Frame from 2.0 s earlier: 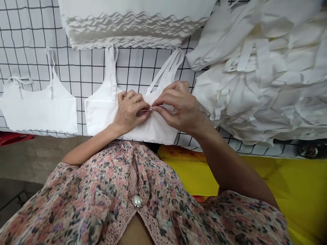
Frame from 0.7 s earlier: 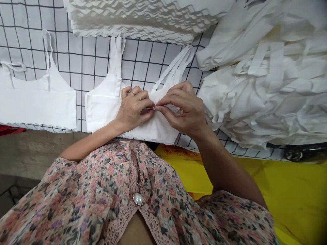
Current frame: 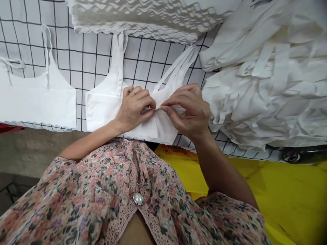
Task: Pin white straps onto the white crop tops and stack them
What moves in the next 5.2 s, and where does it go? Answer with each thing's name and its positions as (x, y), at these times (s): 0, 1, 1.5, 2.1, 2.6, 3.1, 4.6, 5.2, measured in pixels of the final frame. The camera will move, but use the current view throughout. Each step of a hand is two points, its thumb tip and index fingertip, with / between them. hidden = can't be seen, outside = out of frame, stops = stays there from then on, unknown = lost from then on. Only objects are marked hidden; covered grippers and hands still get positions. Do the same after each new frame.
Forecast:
white crop top with straps: (133, 119) (133, 119) (133, 119) (135, 115) (135, 112) (140, 112) (155, 112) (145, 112)
left hand: (153, 105)/(150, 108) (150, 106)/(151, 111) (157, 106)/(153, 108) (154, 105)/(153, 103) (150, 100)/(149, 99) (170, 86)/(169, 65) (178, 72)/(160, 69) (210, 19)/(206, 25)
right hand: (159, 107)/(161, 108) (161, 112)/(155, 114) (161, 106)/(159, 110) (163, 96)/(168, 95) (186, 61)/(188, 59) (185, 50)/(185, 54) (183, 64)/(184, 53) (138, 130)/(142, 107)

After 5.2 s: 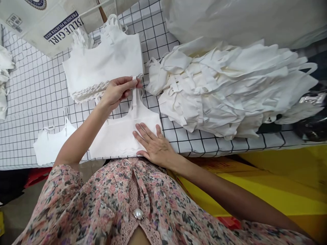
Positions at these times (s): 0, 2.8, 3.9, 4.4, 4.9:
white crop top with straps: (126, 135) (116, 147) stops
white crop top with straps: hidden (219, 94) hidden (62, 102) (88, 126)
left hand: (138, 82)/(139, 85) (184, 113)/(190, 98) unknown

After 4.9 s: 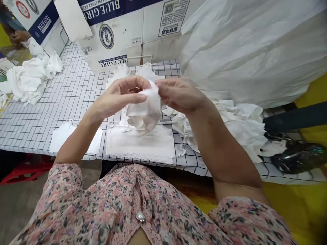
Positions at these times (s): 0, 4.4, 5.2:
white crop top with straps: (145, 109) (152, 80) (144, 139)
left hand: (148, 93)/(147, 89) (114, 74)/(109, 72) (114, 148)/(116, 147)
right hand: (160, 75)/(146, 86) (187, 72)/(200, 61) (175, 154)/(171, 154)

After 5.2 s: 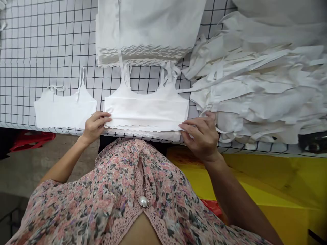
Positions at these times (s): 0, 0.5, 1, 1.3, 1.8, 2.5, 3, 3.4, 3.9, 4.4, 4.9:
white crop top with straps: (146, 111) (146, 114) (144, 112) (146, 111) (143, 111) (146, 117) (146, 117) (147, 118) (144, 117) (149, 121) (152, 125)
left hand: (109, 124)/(112, 122) (106, 119)/(116, 120) (131, 127)/(135, 107) (135, 125)/(139, 105) (155, 131)/(169, 118) (130, 126)/(132, 107) (134, 123)/(130, 104) (133, 122)/(130, 101) (112, 98)/(123, 100) (128, 105)/(130, 110) (127, 107)/(128, 110)
right hand: (181, 129)/(176, 128) (179, 126)/(172, 118) (153, 133)/(155, 114) (173, 138)/(179, 118) (175, 128)/(174, 118) (170, 121)/(175, 102) (116, 55)/(124, 53) (116, 30)/(119, 30) (122, 68)/(125, 73) (130, 99)/(128, 101) (127, 108)/(126, 109)

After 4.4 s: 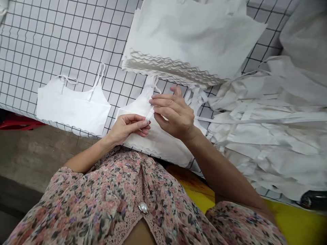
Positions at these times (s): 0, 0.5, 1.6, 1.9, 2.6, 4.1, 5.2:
white crop top with straps: (159, 136) (161, 140) (161, 141) (161, 142) (159, 136) (154, 128) (155, 129)
left hand: (151, 123)/(147, 124) (147, 122)/(146, 124) (143, 120)/(142, 121) (143, 120)/(141, 121) (142, 122)/(137, 123) (154, 76)/(144, 76) (237, 71)/(210, 91)
right hand: (151, 113)/(147, 114) (146, 122)/(145, 123) (147, 118)/(146, 121) (144, 117)/(142, 120) (154, 74)/(149, 77) (130, 144)/(127, 124) (223, 87)/(209, 87)

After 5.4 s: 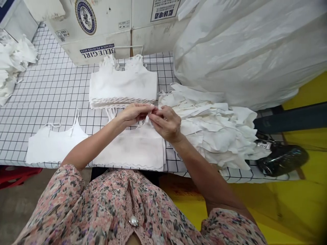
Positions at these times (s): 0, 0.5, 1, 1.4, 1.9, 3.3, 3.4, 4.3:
left hand: (156, 106)/(154, 109) (160, 99)/(158, 102) (155, 112)/(158, 113) (155, 112)/(159, 111) (153, 135)/(152, 137) (143, 142)/(143, 142) stops
right hand: (151, 116)/(146, 118) (156, 116)/(153, 108) (159, 109)/(154, 107) (148, 119)/(151, 116) (149, 132)/(151, 131) (143, 138)/(147, 142) (143, 139)/(148, 143) (138, 140)/(144, 141)

